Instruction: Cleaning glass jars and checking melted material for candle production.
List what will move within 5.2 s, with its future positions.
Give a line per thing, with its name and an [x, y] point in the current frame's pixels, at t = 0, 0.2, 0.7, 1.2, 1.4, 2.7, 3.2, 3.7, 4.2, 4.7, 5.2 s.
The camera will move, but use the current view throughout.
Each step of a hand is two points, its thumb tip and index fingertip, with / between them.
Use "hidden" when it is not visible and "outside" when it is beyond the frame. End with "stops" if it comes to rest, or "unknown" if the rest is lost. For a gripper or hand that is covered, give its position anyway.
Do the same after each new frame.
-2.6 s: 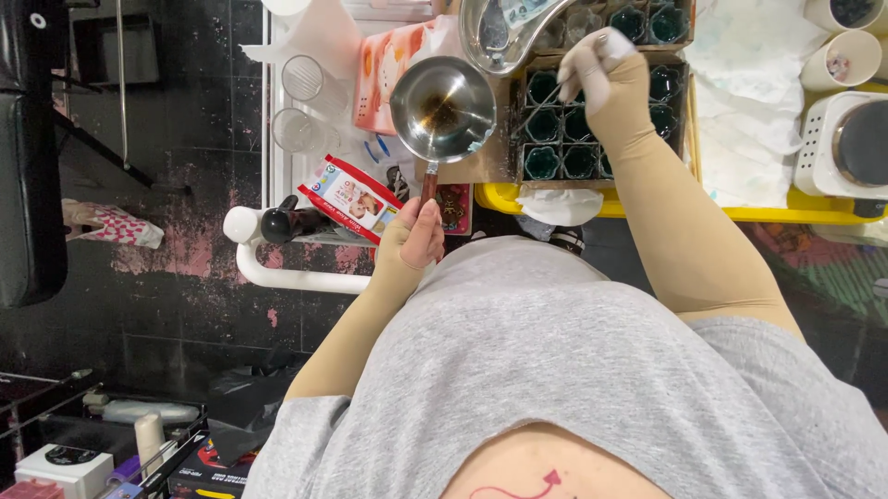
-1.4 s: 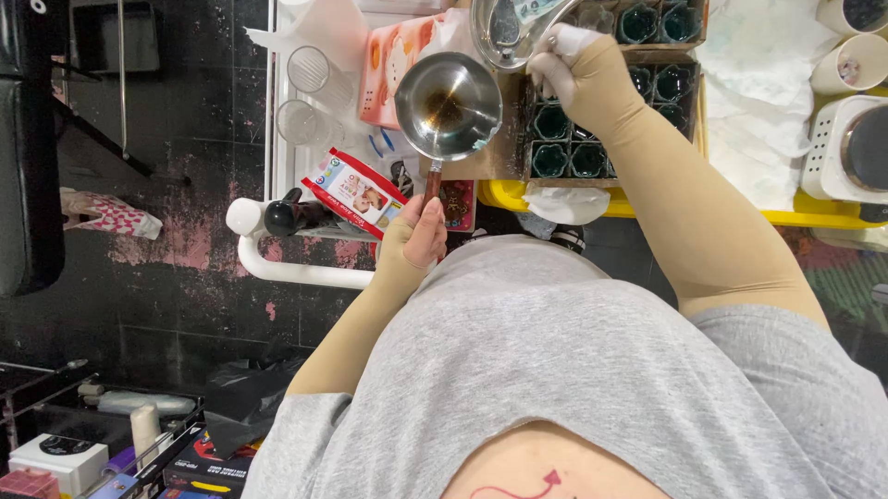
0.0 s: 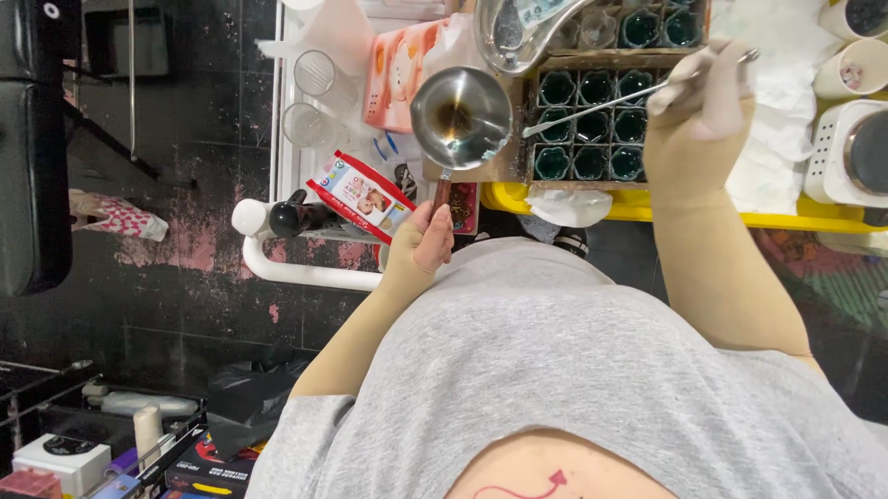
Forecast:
small steel saucepan with wooden handle: [461, 121] [490, 122] [512, 127] [503, 123] [504, 125] [500, 124] [499, 124] [504, 126] stops
long metal stirring spatula: [635, 96] [630, 109] [659, 141] [683, 118] [652, 118] [646, 132] [686, 133] [660, 137] [672, 126] [612, 165] [582, 188]
left hand: [445, 209]/[446, 227] [464, 212]/[464, 228] [478, 215]/[473, 232] [472, 212]/[471, 228] stops
right hand: [746, 56]/[715, 55] [708, 81]/[702, 79] [722, 127]/[733, 136] [781, 112]/[781, 104] [723, 113]/[731, 107] [706, 133]/[714, 132] [756, 122]/[758, 124] [730, 120]/[734, 122] [774, 121]/[764, 111] [645, 171]/[634, 172] [598, 190]/[585, 186]

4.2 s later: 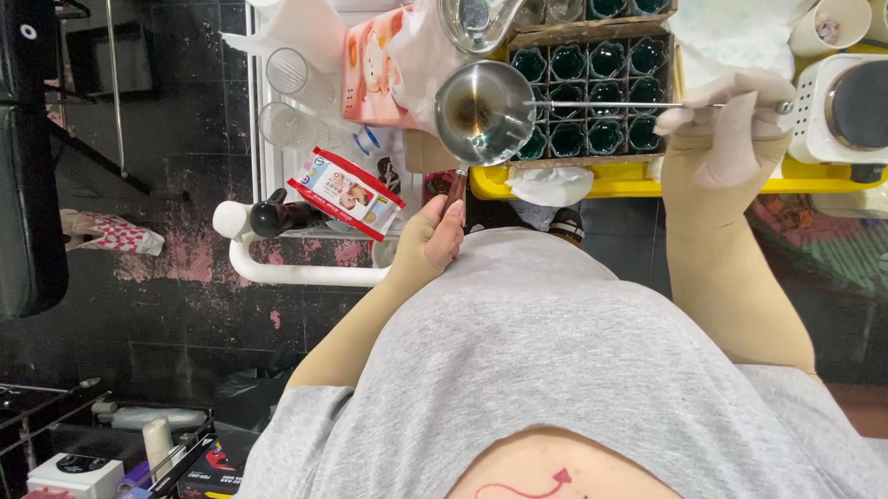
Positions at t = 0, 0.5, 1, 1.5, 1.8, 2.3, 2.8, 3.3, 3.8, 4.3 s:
long metal stirring spatula: [652, 105] [592, 149] [564, 175] [578, 157] [559, 189] [559, 168] [540, 180] [534, 185] [535, 190] [549, 186]
left hand: [459, 206]/[458, 223] [461, 208]/[458, 225] [461, 203]/[457, 219] [458, 198]/[456, 217] [466, 200]/[463, 217] [467, 202]/[466, 218] [468, 204]/[465, 209] stops
right hand: [755, 94]/[744, 83] [625, 152]/[613, 155] [580, 175]/[566, 172] [601, 169]/[592, 164] [565, 206]/[556, 203] [563, 181]/[556, 170] [559, 205]/[550, 197] [556, 218]/[542, 205] [554, 223]/[543, 212] [563, 220]/[557, 206]

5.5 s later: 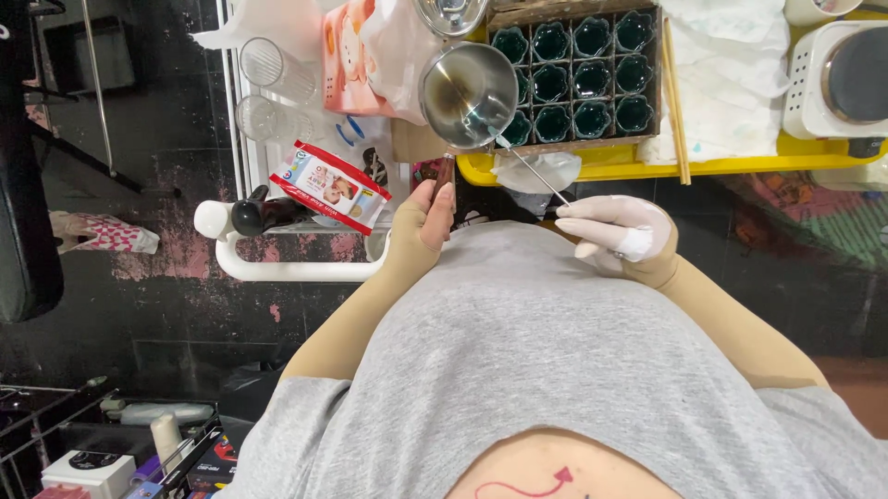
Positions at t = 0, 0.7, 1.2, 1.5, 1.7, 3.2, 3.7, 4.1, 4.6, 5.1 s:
small steel saucepan with wooden handle: [468, 98] [460, 93] [460, 94] [462, 95] [466, 98] [477, 99] [455, 94] [410, 99] [395, 118] [389, 119]
long metal stirring spatula: [551, 190] [529, 175] [550, 189] [585, 140] [537, 158] [569, 128] [620, 120] [584, 124] [512, 98] [490, 100]
left hand: [449, 189]/[451, 206] [442, 183]/[445, 201] [445, 183]/[445, 205] [446, 185]/[447, 207] [447, 188]/[449, 211] [452, 193]/[453, 213] [438, 188]/[443, 208] [414, 191]/[423, 209] [403, 207]/[410, 224] [398, 207]/[408, 222]
right hand: [566, 255]/[562, 224] [550, 225]/[531, 214] [573, 247]/[556, 228] [639, 177]/[623, 167] [564, 208]/[560, 184] [647, 121]/[620, 99] [712, 115]/[683, 97] [659, 118]/[647, 96] [519, 76]/[517, 84] [483, 74]/[486, 84]

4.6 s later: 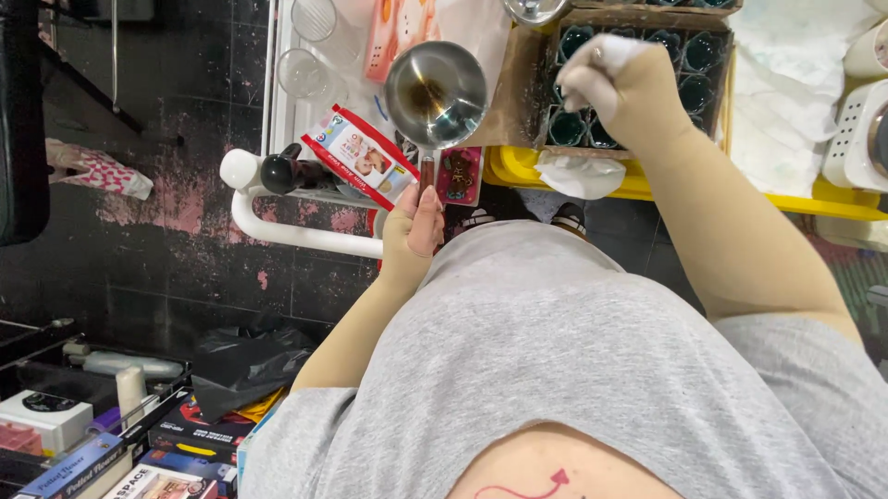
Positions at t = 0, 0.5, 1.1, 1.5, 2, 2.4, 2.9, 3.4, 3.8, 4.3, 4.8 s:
long metal stirring spatula: [561, 94] [535, 93] [531, 86] [540, 73] [540, 69] [538, 56] [539, 59] [553, 44] [555, 47] stops
right hand: [572, 72]/[568, 80] [532, 65]/[533, 76] [527, 51]/[532, 71] [541, 36]/[544, 51] [543, 22]/[547, 48] [553, 7]/[551, 30] [552, 7]/[552, 32] [562, 7]/[562, 33] [566, 8]/[564, 36] [572, 4]/[567, 36] [574, 2]/[570, 34]

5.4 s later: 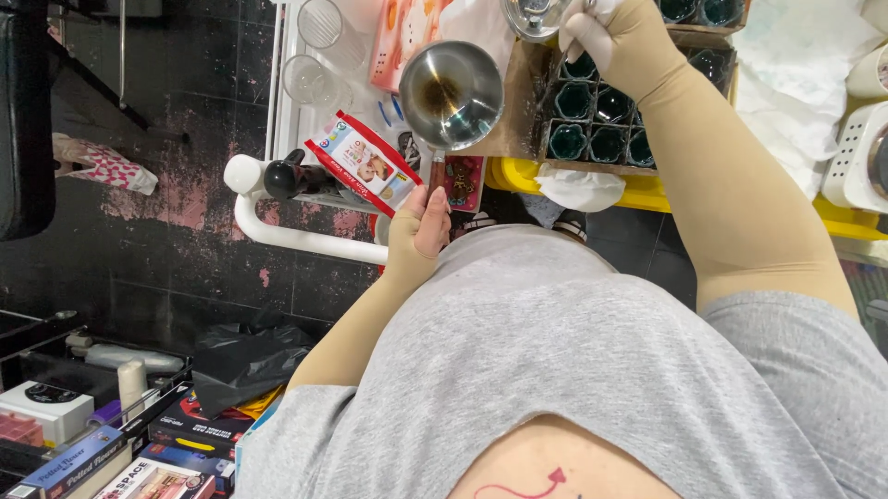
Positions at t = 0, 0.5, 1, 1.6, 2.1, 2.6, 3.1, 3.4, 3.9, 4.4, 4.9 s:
small steel saucepan with wooden handle: [451, 98] [453, 101] [451, 103] [451, 106] [513, 102] [645, 112] [733, 88] [758, 91] [758, 91] [725, 95] [713, 101]
long metal stirring spatula: [562, 58] [557, 47] [560, 43] [570, 35] [746, 80] [803, 181] [866, 184] outside outside [845, 178] [835, 179]
left hand: [440, 193]/[443, 211] [441, 195]/[445, 212] [440, 196]/[445, 212] [440, 198]/[444, 215] [479, 192]/[475, 213] [575, 196]/[561, 215] [652, 181]/[640, 203] [681, 183]/[666, 206] [686, 187]/[673, 210] [658, 191]/[644, 215] [651, 196]/[639, 220]
right hand: [578, 21]/[570, 42] [571, 12]/[569, 30] [575, 5]/[566, 24] outside/[585, 23] [856, 63]/[829, 74] [874, 189]/[887, 190] outside outside outside outside outside

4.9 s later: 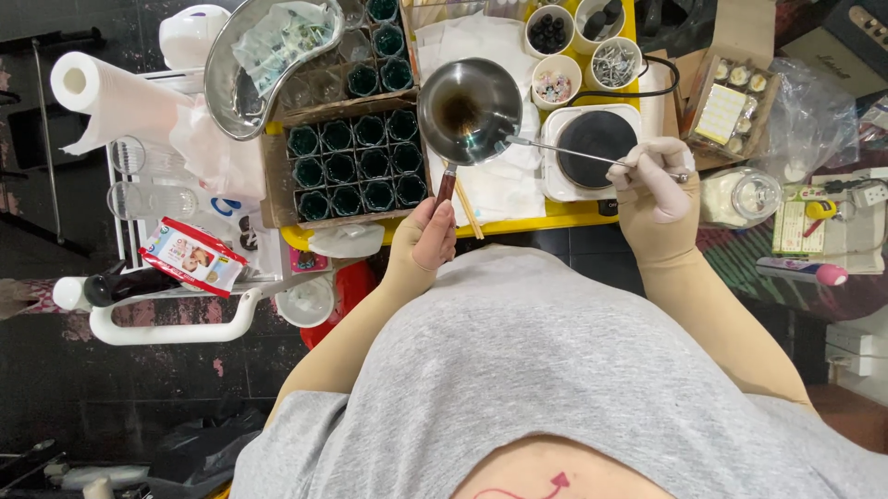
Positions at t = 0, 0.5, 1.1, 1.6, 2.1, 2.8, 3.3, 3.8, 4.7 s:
small steel saucepan with wooden handle: [469, 115] [474, 113] [493, 118] [485, 115] [490, 114] [470, 120] [469, 125] stops
long metal stirring spatula: [597, 158] [621, 159] [626, 162] [627, 156] [635, 174] [565, 203] [529, 191] [516, 207] [515, 218]
left hand: [446, 204]/[449, 227] [453, 205]/[456, 222] [465, 207]/[467, 229] [460, 206]/[463, 224] [453, 203]/[453, 223] [430, 201]/[427, 223] [430, 204]/[426, 226] [433, 210]/[431, 229] [433, 212]/[434, 225]
right hand: [646, 158]/[655, 147] [690, 157]/[694, 138] [685, 160]/[690, 142] [692, 154]/[698, 136] [698, 178]/[707, 162] [597, 244]/[582, 230] [551, 216]/[538, 204] [512, 266]/[513, 246] [521, 285]/[529, 265]

